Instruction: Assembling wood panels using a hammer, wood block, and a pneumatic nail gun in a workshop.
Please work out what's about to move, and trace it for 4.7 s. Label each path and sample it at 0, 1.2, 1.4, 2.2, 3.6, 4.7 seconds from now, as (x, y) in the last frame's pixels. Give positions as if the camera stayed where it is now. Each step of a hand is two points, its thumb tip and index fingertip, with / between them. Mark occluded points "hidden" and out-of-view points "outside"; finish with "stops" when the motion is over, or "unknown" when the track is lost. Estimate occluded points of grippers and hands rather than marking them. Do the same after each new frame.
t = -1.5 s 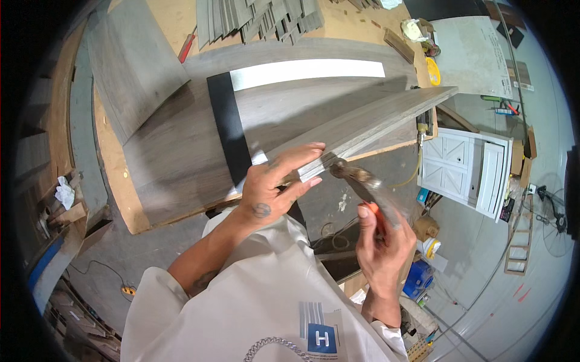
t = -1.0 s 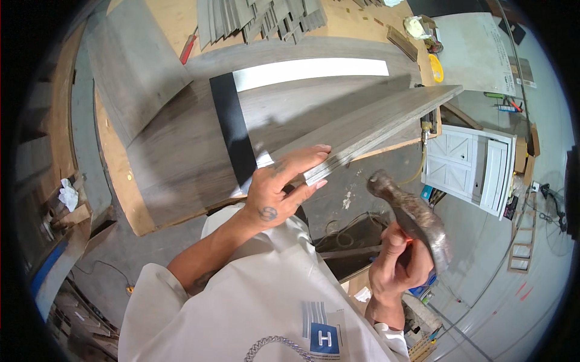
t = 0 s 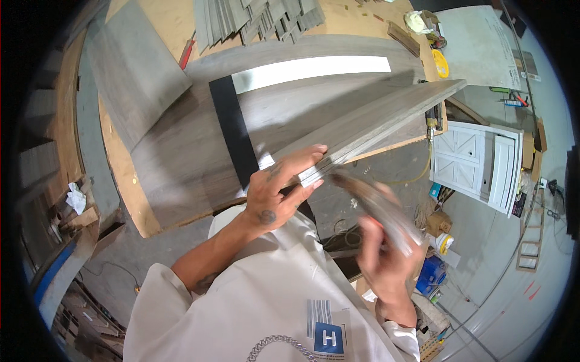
grey framed wood door panel: (370, 122) (374, 121) (373, 119) (369, 122) (380, 104) (368, 110)
claw hammer with orange handle: (385, 222) (426, 199) (410, 199) (403, 195) (406, 125) (406, 125)
left hand: (317, 181)/(320, 157) (314, 184)/(314, 154) (313, 183)/(316, 150) (309, 179)/(311, 146) (307, 148)/(271, 134) (302, 156)/(267, 147)
right hand: (366, 222)/(376, 195) (416, 194)/(413, 192) (399, 199)/(395, 201) (398, 199)/(389, 201) (435, 104)/(446, 97) (455, 64)/(447, 61)

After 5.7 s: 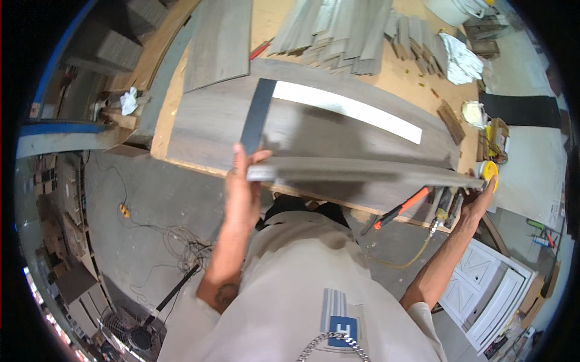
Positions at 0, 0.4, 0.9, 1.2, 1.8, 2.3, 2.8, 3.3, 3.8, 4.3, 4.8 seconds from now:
grey framed wood door panel: (367, 172) (362, 169) (372, 150) (372, 154) (364, 152) (353, 166) (361, 160) (381, 193) (362, 171) (354, 164) (347, 148)
claw hammer with orange handle: (410, 203) (410, 203) (410, 203) (412, 203) (414, 237) (274, 171) (299, 186) (466, 229) (432, 226) (432, 215) (340, 167)
left hand: (243, 147)/(267, 153) (269, 171)/(271, 161) (223, 124)/(238, 114) (246, 125)/(245, 120) (281, 155)/(261, 129) (280, 163)/(271, 144) (283, 169)/(276, 144) (247, 200)/(252, 190) (291, 158)/(269, 143) (297, 143)/(280, 131) (300, 139)/(284, 122)
right hand: (494, 176)/(480, 172) (448, 205)/(446, 194) (438, 175)/(447, 164) (422, 187)/(443, 186) (406, 232)/(408, 222) (300, 185)/(311, 177) (307, 199)/(315, 190) (470, 205)/(464, 199) (425, 212)/(428, 210) (430, 210)/(434, 210) (337, 179)/(342, 170)

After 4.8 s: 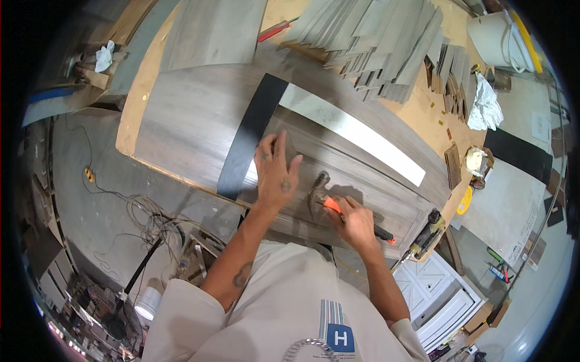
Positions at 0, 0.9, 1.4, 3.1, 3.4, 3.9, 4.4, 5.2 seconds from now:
grey framed wood door panel: (349, 184) (340, 201) (339, 191) (349, 200) (355, 200) (354, 199) stops
claw hammer with orange handle: (339, 208) (415, 182) (443, 184) (311, 205) (326, 209) (326, 206) (327, 226) (329, 232)
brown wood block: (453, 167) (453, 167) (429, 165) (314, 175) (324, 177) (321, 177) stops
left hand: (298, 158)/(283, 135) (288, 156)/(296, 134) (291, 151)/(294, 131) (302, 168)/(300, 129) (301, 173)/(302, 132) (304, 173)/(305, 131) (303, 169)/(307, 131) (304, 174)/(300, 128)
right hand: (330, 211)/(336, 200) (407, 180)/(413, 176) (425, 177)/(436, 173) (292, 220)/(334, 192) (332, 211)/(343, 176) (318, 211)/(334, 186) (303, 231)/(315, 221) (311, 239)/(321, 229)

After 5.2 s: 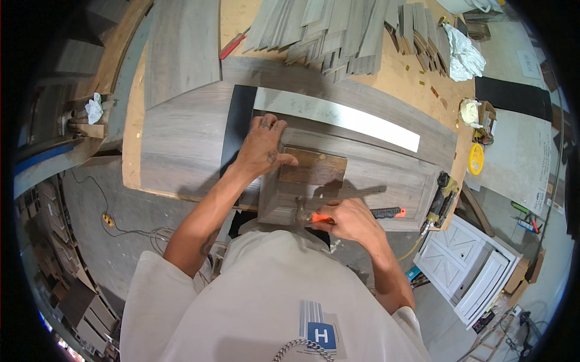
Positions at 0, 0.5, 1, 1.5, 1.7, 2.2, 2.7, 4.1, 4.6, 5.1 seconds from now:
grey framed wood door panel: (355, 178) (354, 180) (347, 185) (348, 181) (348, 181) (351, 175) (373, 179) (376, 204) (370, 198) (366, 196)
claw hammer with orange handle: (335, 217) (343, 214) (374, 188) (390, 179) (423, 156) (439, 132) stops
brown wood block: (314, 168) (313, 168) (318, 168) (313, 175) (331, 162) (403, 88) stops
left hand: (297, 167)/(283, 125) (297, 164)/(280, 123) (297, 160)/(266, 141) (306, 195)/(307, 153) (316, 182)/(326, 138) (271, 141)/(238, 132) (291, 140)/(256, 135) (252, 198)/(252, 178) (241, 204)/(233, 173) (242, 200)/(233, 173)
right hand: (318, 227)/(326, 217) (327, 222)/(332, 211) (369, 186)/(374, 186) (389, 181)/(393, 176) (420, 149)/(422, 147) (413, 183)/(428, 178) (443, 191)/(451, 189) (500, 191)/(498, 186) (456, 133)/(453, 133) (429, 128)/(432, 124)

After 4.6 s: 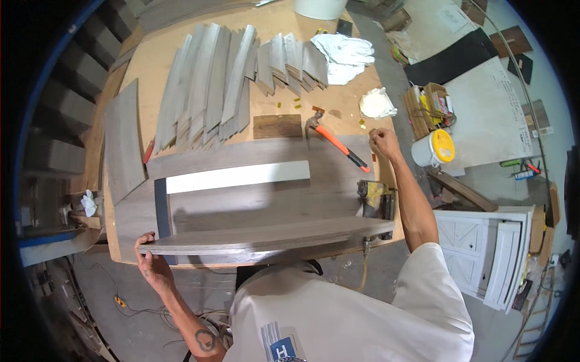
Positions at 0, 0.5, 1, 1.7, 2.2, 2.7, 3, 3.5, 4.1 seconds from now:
grey framed wood door panel: (272, 237) (271, 237) (274, 240) (270, 240) (268, 234) (249, 230) (218, 243) (191, 245) (187, 254)
small yellow nail strip: (297, 106) (297, 106) (297, 106) (297, 106) (281, 122) (231, 178) (150, 264) (166, 257) (170, 257)
left hand: (148, 254)/(146, 237) (149, 252)/(147, 238) (143, 250)/(143, 238) (143, 253)/(142, 241) (147, 251)/(145, 238) (155, 249)/(159, 239) (162, 255)/(168, 244) (157, 247)/(171, 242) (155, 253)/(168, 247)
right hand: (374, 134)/(373, 136) (333, 146)/(337, 140) (375, 165)/(373, 154) (312, 111)/(309, 107) (294, 109)/(294, 105) (235, 179)/(227, 173) (150, 271)/(148, 246) (166, 262)/(166, 256) (170, 259)/(166, 255)

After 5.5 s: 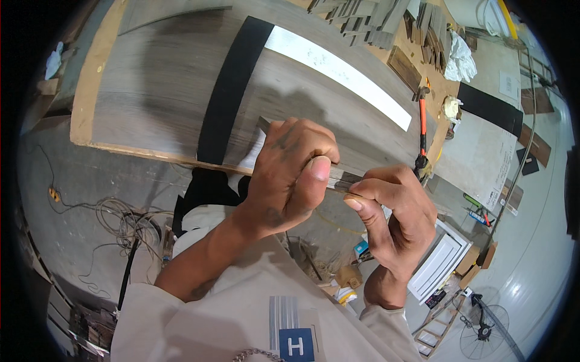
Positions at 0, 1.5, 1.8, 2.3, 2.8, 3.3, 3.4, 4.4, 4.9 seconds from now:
grey framed wood door panel: (349, 179) (350, 173) (348, 173) (350, 170) (347, 171) (351, 172) (351, 172) (376, 170) (376, 163)
small yellow nail strip: (353, 194) (356, 188) (364, 179) (349, 187) (351, 185) (366, 182) (371, 183) (374, 220) (370, 218)
left hand: (324, 163)/(327, 159) (330, 161)/(332, 156) (331, 163)/(330, 157) (333, 158)/(334, 154) (331, 157)/(331, 155) (334, 154)/(329, 159) (334, 154)/(330, 160) (315, 195)/(323, 169) (320, 194)/(328, 169)
right hand: (344, 201)/(355, 191) (344, 191)/(360, 181) (352, 183)/(364, 175) (349, 187)/(361, 179) (345, 199)/(354, 183) (354, 183)/(365, 177) (355, 183)/(368, 176) (333, 210)/(355, 182) (334, 201)/(357, 181)

